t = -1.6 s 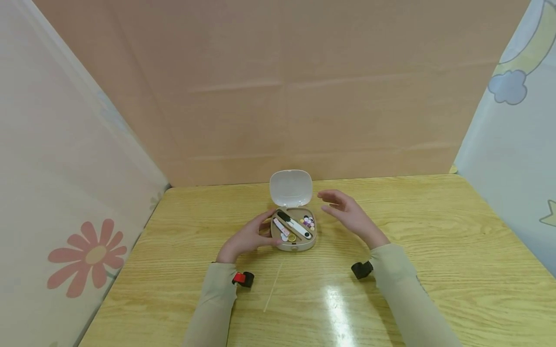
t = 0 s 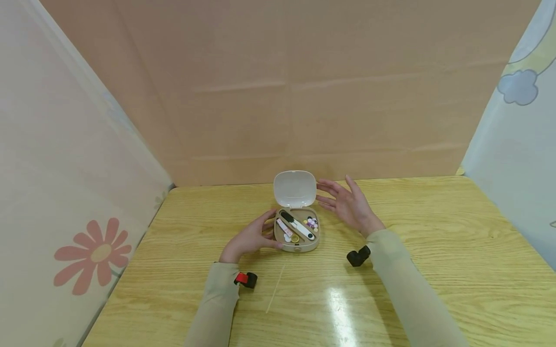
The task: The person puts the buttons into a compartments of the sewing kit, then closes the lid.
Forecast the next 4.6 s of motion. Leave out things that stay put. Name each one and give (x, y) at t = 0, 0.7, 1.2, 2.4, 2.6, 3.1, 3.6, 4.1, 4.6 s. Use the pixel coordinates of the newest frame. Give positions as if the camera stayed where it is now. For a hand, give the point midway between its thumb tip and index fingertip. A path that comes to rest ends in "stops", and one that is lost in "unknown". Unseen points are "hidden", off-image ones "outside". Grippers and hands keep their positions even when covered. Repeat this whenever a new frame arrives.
white hinged sewing kit lid: hidden (295, 197) (295, 200) (296, 223) stops

